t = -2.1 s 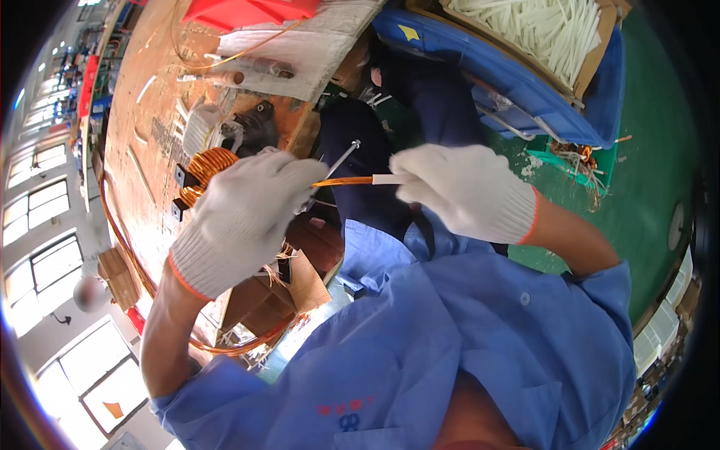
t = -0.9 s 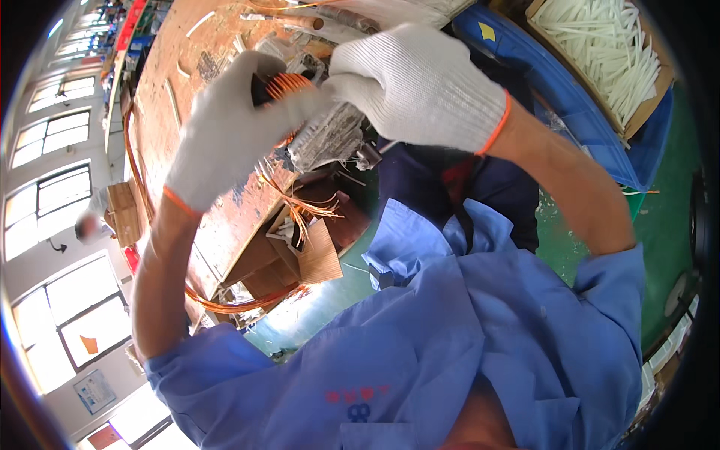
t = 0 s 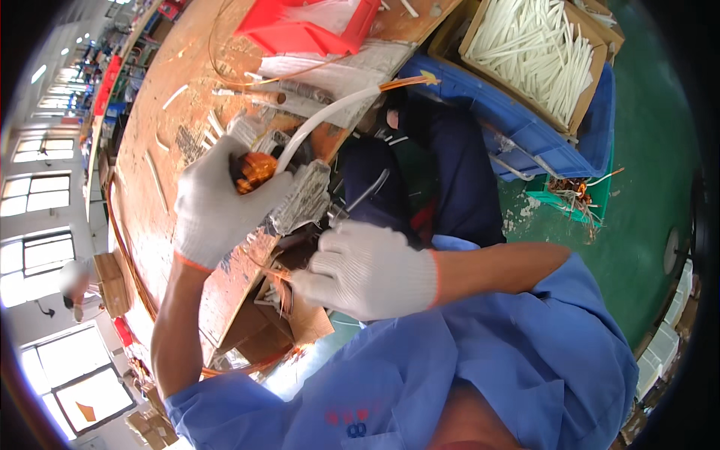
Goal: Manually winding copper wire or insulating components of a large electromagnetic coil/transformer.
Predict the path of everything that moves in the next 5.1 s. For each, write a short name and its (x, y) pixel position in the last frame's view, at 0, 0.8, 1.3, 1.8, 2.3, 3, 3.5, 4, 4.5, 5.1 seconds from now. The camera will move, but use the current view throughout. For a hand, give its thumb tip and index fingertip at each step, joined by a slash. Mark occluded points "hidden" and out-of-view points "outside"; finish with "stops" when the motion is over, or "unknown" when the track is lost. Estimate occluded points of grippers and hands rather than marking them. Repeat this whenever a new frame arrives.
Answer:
copper-wound toroidal coil: (254, 171) (262, 173) (257, 177) (267, 180) (269, 181) (268, 179) (263, 186) stops
metal vise handle: (367, 191) (367, 191) (367, 191) (322, 249) (326, 238) (364, 195) (354, 209) (361, 207) (367, 205) (367, 205)
white insulating sleeve: (319, 116) (294, 127) (298, 100) (296, 107) (278, 111) (286, 122) (290, 146) (294, 168) (298, 188) hidden
white insulating sleeve: hidden hidden hidden hidden hidden hidden hidden hidden (220, 179) (274, 242)
left hand: (282, 179)/(248, 165) (291, 178)/(265, 151) (263, 163)/(265, 158) (279, 171)/(271, 154) (280, 167)/(273, 151) (281, 169)/(272, 153) (212, 218)/(236, 215) (221, 171)/(214, 156) (216, 193)/(216, 189) (286, 245)/(286, 243)
right hand: (312, 279)/(293, 256) (305, 158)/(274, 112) (341, 262)/(334, 276) (326, 293)/(295, 267) (336, 268)/(313, 254) (327, 114)/(316, 106) (362, 211)/(361, 201) (384, 211)/(375, 197) (453, 42)/(453, 37) (281, 78)/(263, 69)

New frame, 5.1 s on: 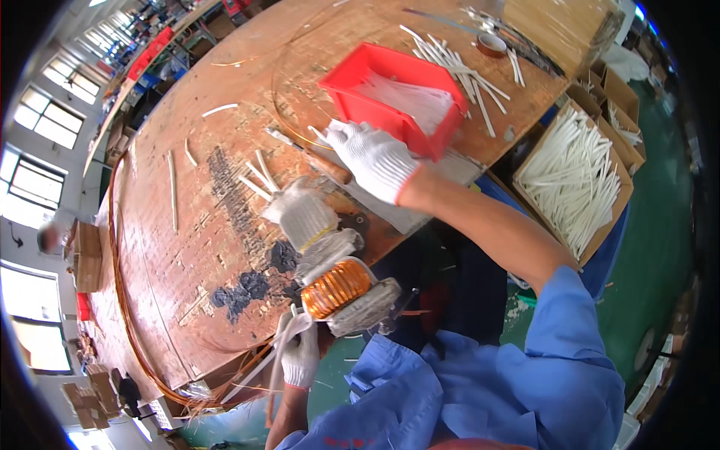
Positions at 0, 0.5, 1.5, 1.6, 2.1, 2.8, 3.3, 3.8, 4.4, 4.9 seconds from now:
white insulating sleeve: (294, 312) (261, 285) (289, 281) (288, 278) (115, 183) (141, 342) (150, 300) (287, 196) (373, 256) (457, 312)
thin bundle of copper wire: (276, 101) (276, 101) (313, 106) (303, 88) outside (260, 268) (249, 235) (273, 233) (307, 231) (427, 268)
left hand: (306, 318)/(306, 316) (261, 285)/(259, 283) (292, 286)/(285, 287) (292, 282)/(285, 286) (107, 168)/(131, 174) (133, 319)/(147, 305) (145, 269)/(161, 258) (291, 180)/(310, 175) (176, 219)/(198, 211) (444, 328)/(448, 307)
right hand: (351, 153)/(334, 135) (310, 80)/(301, 75) (326, 41)/(312, 44) (316, 21)/(306, 24) (149, 31)/(145, 34) (420, 199)/(417, 213) (408, 193)/(424, 212) (383, 214)/(416, 235) (413, 246)/(433, 267) (443, 300)/(444, 314)

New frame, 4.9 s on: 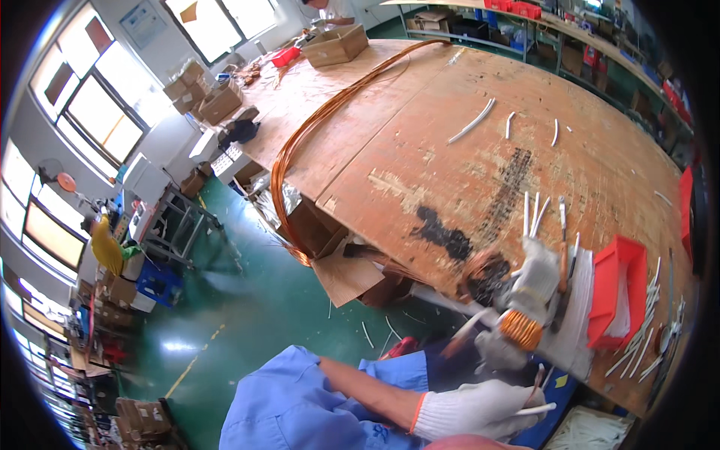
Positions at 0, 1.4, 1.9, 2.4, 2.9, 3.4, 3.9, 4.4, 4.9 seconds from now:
white insulating sleeve: (533, 411) (454, 383) (454, 382) (451, 374) (450, 362) (414, 382) (439, 381) (437, 386) (436, 388)
thin bundle of copper wire: (539, 378) hidden hidden (459, 392) (468, 391) (434, 408) (456, 408) (447, 406) (444, 406)
left hand: (522, 409)/(532, 404) (451, 403)/(479, 381) (451, 399)/(476, 373) (454, 393)/(470, 374) (462, 388)/(478, 376) (422, 389)/(426, 390) (429, 381)/(434, 385) (426, 387)/(438, 385) (430, 388)/(450, 388)
right hand: (502, 398)/(487, 403) (453, 405)/(436, 412) (453, 402)/(439, 405) (448, 404)/(441, 402) (465, 402)/(457, 400) (434, 415)/(423, 422) (455, 421)/(456, 415) (450, 421)/(450, 415) (447, 420)/(434, 419)

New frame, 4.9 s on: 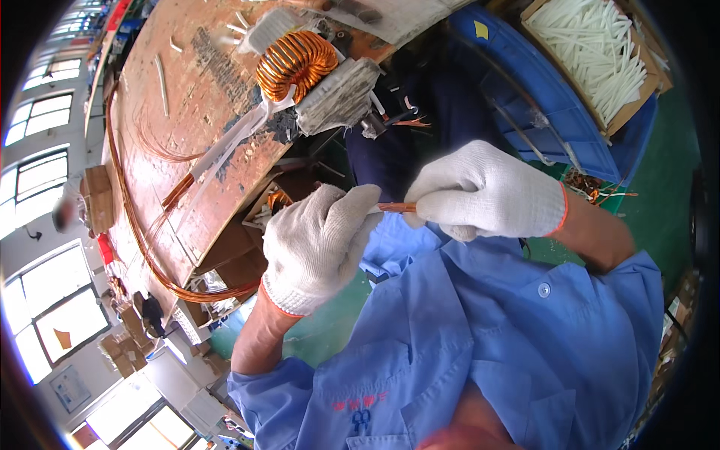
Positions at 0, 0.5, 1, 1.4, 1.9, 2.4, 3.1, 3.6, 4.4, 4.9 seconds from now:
white insulating sleeve: (369, 210) (254, 245) hidden hidden hidden hidden (355, 135) (344, 160) (224, 70) (219, 69)
thin bundle of copper wire: (403, 207) (408, 199) (397, 240) (401, 250) (409, 243) (516, 230) (507, 172) (539, 187) (378, 90) (368, 84)
left hand: (371, 217)/(371, 191) (369, 219)/(358, 210) (380, 249)/(394, 263) (387, 262)/(385, 258) (379, 256)/(378, 247) (401, 270)/(399, 262) (460, 192)/(458, 189) (479, 221)/(490, 195) (266, 67)/(283, 54) (273, 67)/(275, 73)
right hand: (423, 211)/(418, 230) (422, 199)/(405, 175) (414, 240)/(411, 231) (411, 252)/(393, 232) (425, 246)/(420, 240) (420, 272)/(420, 264) (497, 189)/(490, 186) (495, 211)/(495, 216) (410, 101)/(405, 101) (381, 93)/(380, 88)

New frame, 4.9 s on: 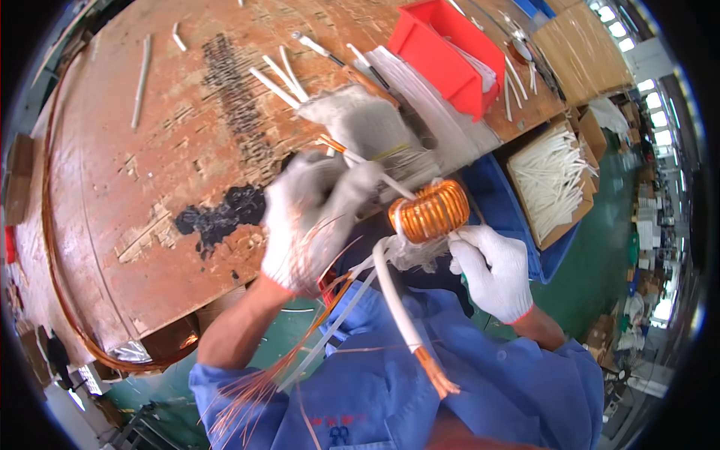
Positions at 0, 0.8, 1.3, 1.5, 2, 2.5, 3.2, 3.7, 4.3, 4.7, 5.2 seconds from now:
white insulating sleeve: (393, 297) (393, 297) (359, 242) (349, 226) (323, 211) (302, 198) (302, 198) (298, 194) (310, 185) (315, 210) (326, 254)
white insulating sleeve: (388, 180) (403, 270) (409, 318) (408, 313) (408, 313) (408, 313) (408, 313) (408, 313) (408, 313) hidden hidden
thin bundle of copper wire: (452, 233) (432, 253) (457, 264) (468, 269) stops
translucent white insulating strip: hidden hidden hidden hidden hidden hidden hidden hidden (485, 330) (380, 268) (382, 242)
left hand: (373, 176)/(355, 174) (396, 239)/(386, 200) (387, 247)/(386, 223) (365, 236)/(367, 216) (358, 233)/(345, 220) (336, 210)/(346, 200) (346, 227)/(336, 230) (419, 183)/(405, 191) (347, 206)/(349, 191) (373, 221)/(368, 195) (379, 267)/(362, 276)
right hand: (456, 241)/(452, 234) (430, 273)/(433, 264) (352, 253)/(349, 218) (262, 211)/(272, 189) (261, 287)/(258, 265) (312, 77)/(310, 48) (479, 81)/(482, 75) (497, 71)/(493, 63) (525, 376)/(537, 374) (471, 286)/(458, 290) (435, 215)/(432, 199)

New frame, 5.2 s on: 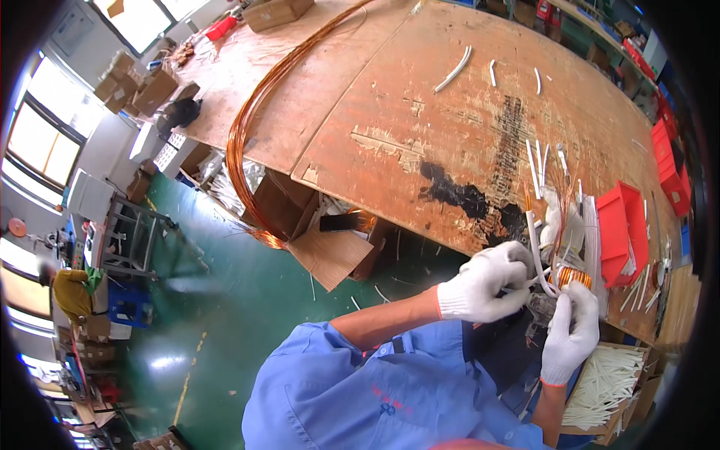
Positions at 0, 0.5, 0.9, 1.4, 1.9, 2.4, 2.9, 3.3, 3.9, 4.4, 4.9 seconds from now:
white insulating sleeve: (536, 250) (536, 250) (536, 250) (536, 241) (536, 233) (560, 224) (563, 226) (566, 229) (569, 232) (560, 239) (560, 239)
white insulating sleeve: hidden hidden hidden hidden (521, 298) (537, 320) (535, 319) (537, 325) stops
thin bundle of copper wire: (557, 340) (557, 340) (557, 340) (557, 340) (557, 340) (557, 340) (557, 340) (557, 340) (557, 340) (528, 339) (500, 336)
translucent white insulating strip: (538, 280) (550, 290) (551, 295) (550, 291) (555, 287) (555, 287) (555, 287) (569, 295) (532, 270) (518, 280) hidden
left hand: (522, 294)/(511, 290) (539, 305)/(543, 295) (540, 310)/(541, 297) (528, 292)/(537, 293) (545, 245)/(539, 248) (564, 242)/(564, 240) (539, 296)/(527, 259) (544, 295)/(534, 253) (549, 298)/(554, 243) (526, 375)/(585, 326) (545, 297)/(575, 247)
right hand: (564, 298)/(571, 285) (553, 302)/(564, 292) (552, 303)/(567, 291) (550, 311)/(557, 302) (509, 315)/(495, 309) (534, 337)/(522, 343) (531, 328)/(515, 334) (559, 302)/(582, 293) (488, 248)/(491, 239) (555, 345)/(559, 335) (465, 390)/(469, 373)

